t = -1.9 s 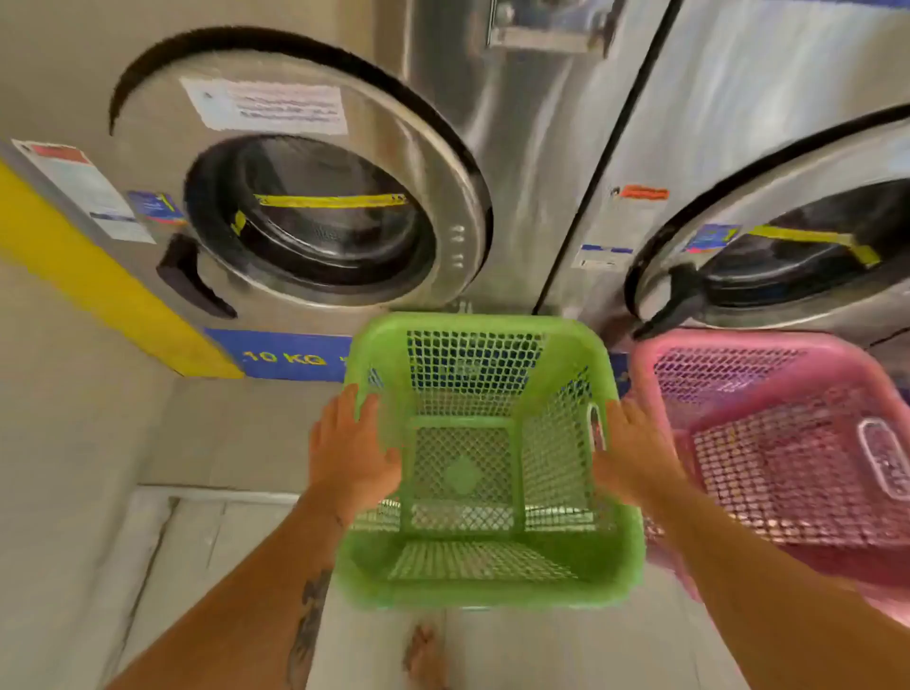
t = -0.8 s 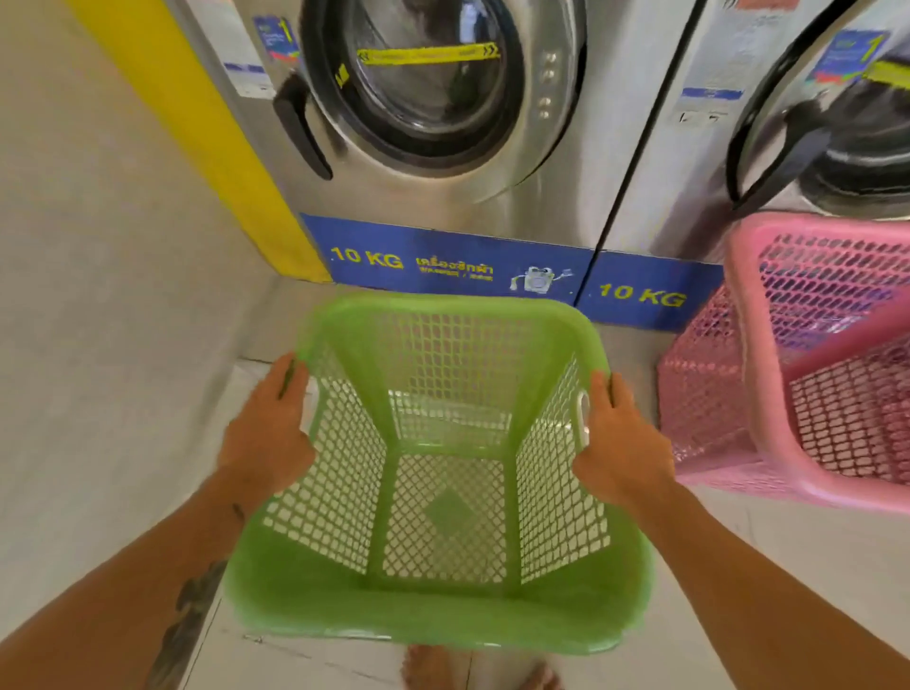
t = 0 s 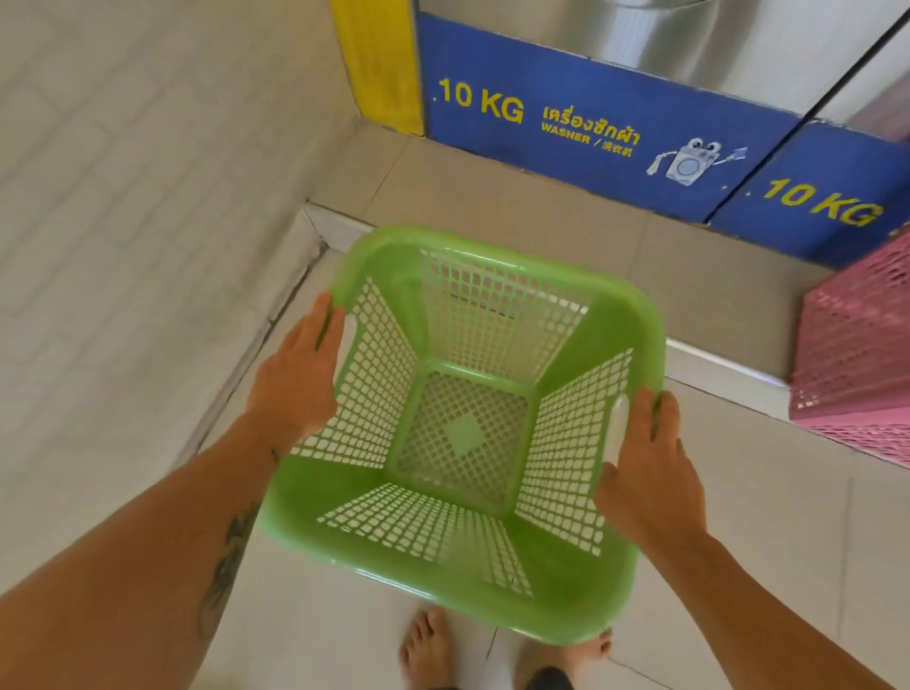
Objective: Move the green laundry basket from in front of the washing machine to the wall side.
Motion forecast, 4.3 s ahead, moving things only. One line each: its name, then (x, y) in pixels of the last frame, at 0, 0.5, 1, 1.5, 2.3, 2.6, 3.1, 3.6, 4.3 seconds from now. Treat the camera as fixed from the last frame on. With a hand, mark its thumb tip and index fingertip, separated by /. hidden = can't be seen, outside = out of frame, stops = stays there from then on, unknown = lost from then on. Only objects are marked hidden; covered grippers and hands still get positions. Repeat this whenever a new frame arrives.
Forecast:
green laundry basket: (466, 431) (604, 320) stops
pink laundry basket: (856, 356) (856, 356) (856, 356) (856, 356) outside outside outside outside (879, 561)
left hand: (317, 383)/(331, 306) (435, 319)/(465, 244) unknown
right hand: (609, 480)/(639, 396) (880, 506)/(866, 409) unknown

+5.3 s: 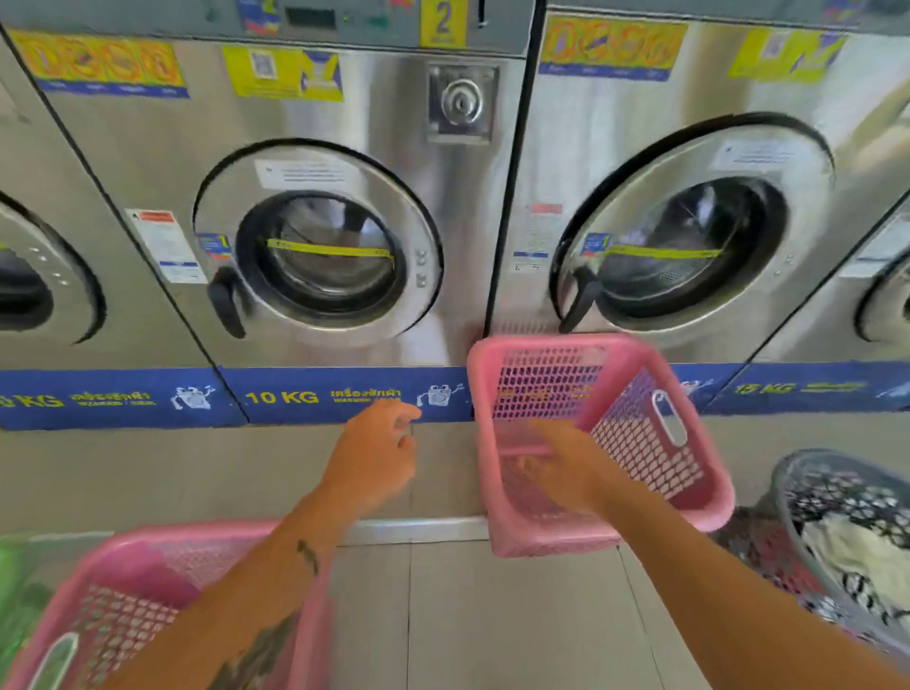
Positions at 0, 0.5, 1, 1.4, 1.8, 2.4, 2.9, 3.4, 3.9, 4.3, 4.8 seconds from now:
green laundry basket: (17, 598) (17, 598) (17, 598) (17, 598) (17, 598) (17, 598) (17, 598) (17, 598) (17, 598) (17, 598) outside
pink laundry basket: (590, 438) (584, 442) (581, 443) (516, 499) (495, 588) (470, 636) (466, 641) (466, 641) (466, 641) (466, 641) hidden
left hand: (400, 436)/(418, 416) (513, 424)/(507, 395) (490, 451)/(482, 398) (413, 502)/(412, 447) (371, 594)/(376, 530) outside/(341, 613) outside/(341, 655) outside outside outside outside
right hand: (527, 461)/(512, 446) (685, 433)/(680, 390) (683, 459)/(679, 404) (638, 502)/(627, 442) (602, 583)/(590, 517) (579, 672)/(574, 591) (523, 673)/(517, 613) outside/(142, 607) outside outside outside

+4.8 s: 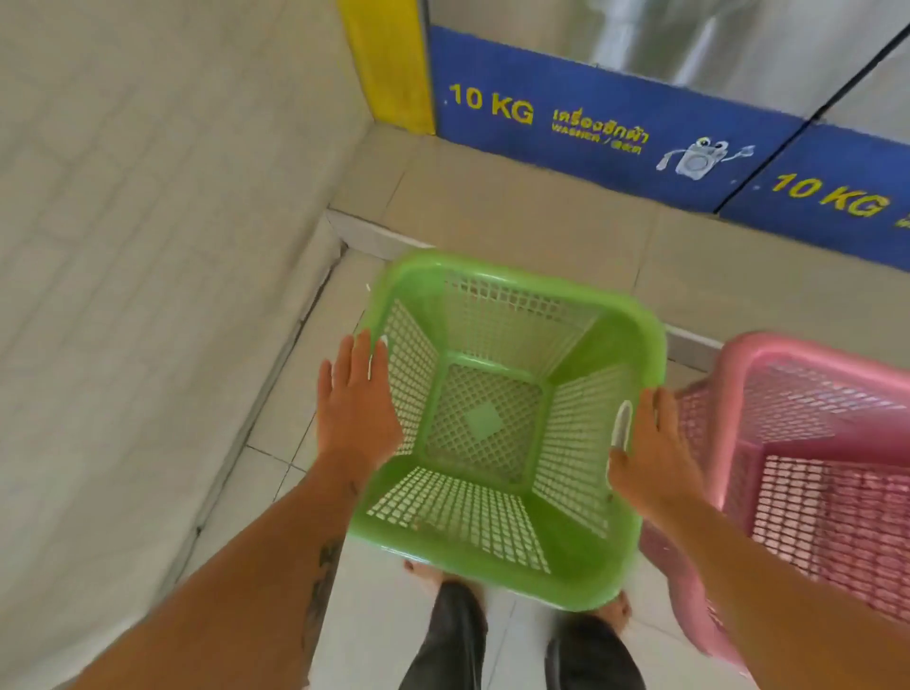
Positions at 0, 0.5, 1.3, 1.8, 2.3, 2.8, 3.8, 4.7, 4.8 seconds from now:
green laundry basket: (500, 427) (482, 413) outside hidden hidden hidden hidden outside outside
left hand: (378, 411)/(376, 341) (325, 407)/(324, 335) unknown
right hand: (617, 456)/(645, 389) (617, 385)/(616, 300) outside unknown

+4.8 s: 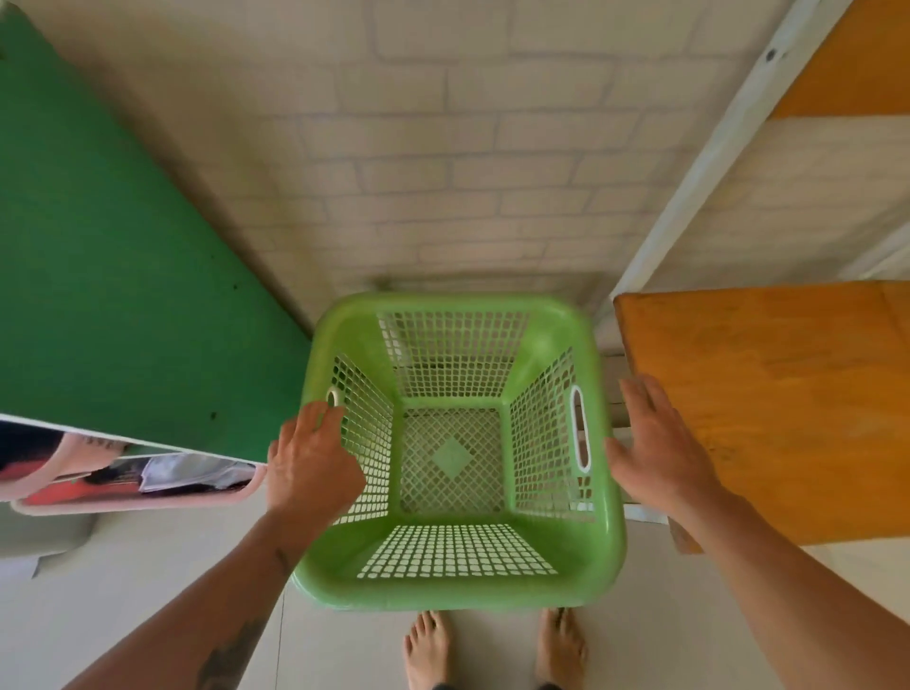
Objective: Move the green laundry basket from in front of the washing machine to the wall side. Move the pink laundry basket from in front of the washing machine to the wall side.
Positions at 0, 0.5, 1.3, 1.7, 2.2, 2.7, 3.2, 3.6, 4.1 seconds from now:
left hand: (332, 466)/(342, 412) outside unknown
right hand: (606, 438)/(623, 378) outside unknown

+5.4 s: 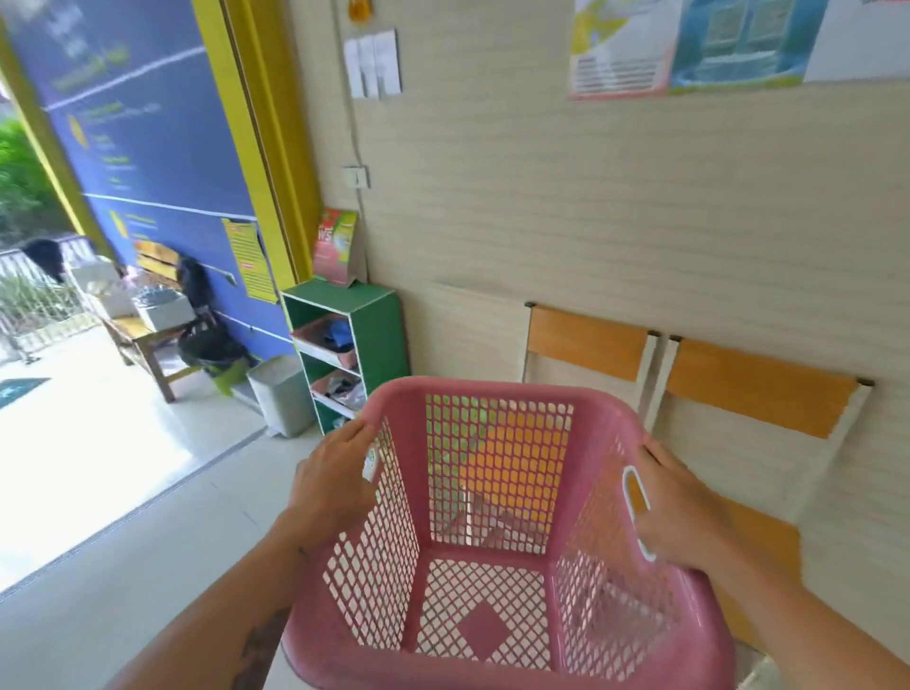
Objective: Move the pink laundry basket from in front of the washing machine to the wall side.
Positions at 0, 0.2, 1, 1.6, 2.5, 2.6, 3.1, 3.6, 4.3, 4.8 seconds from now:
pink laundry basket: (505, 548) (454, 471) (397, 326) (411, 362) (414, 417) stops
left hand: (368, 479)/(385, 421) (335, 418)/(345, 382) (347, 291)/(354, 266) (381, 336)/(389, 315) (393, 379)/(405, 376) (403, 366)/(416, 366) (472, 342)/(486, 352) (603, 462)/(600, 483) unknown
right hand: (649, 502)/(636, 450) (561, 420)/(554, 374) (466, 312)/(474, 290) (465, 370)/(479, 347) (449, 407)/(469, 396) (450, 395)/(472, 387) (481, 397)/(507, 394) (587, 668)/outside unknown

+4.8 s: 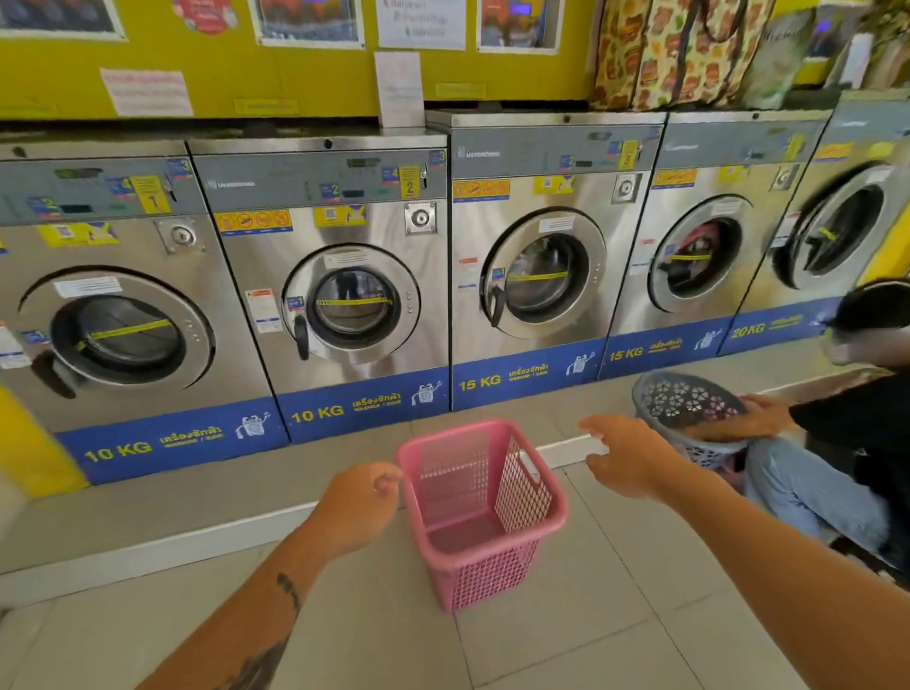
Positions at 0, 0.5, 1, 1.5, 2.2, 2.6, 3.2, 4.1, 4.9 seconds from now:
pink laundry basket: (479, 509) (479, 509) (477, 515) (481, 525) (408, 469) (295, 599) hidden hidden hidden
left hand: (390, 483)/(403, 474) (418, 435)/(412, 422) (429, 485)/(418, 459) (428, 497)/(410, 459) (344, 447)/(315, 400) outside/(122, 688) unknown
right hand: (589, 458)/(580, 423) (536, 415)/(536, 391) (531, 462)/(520, 433) (532, 467)/(521, 434) (472, 358)/(446, 337) (358, 403)/(312, 387) unknown

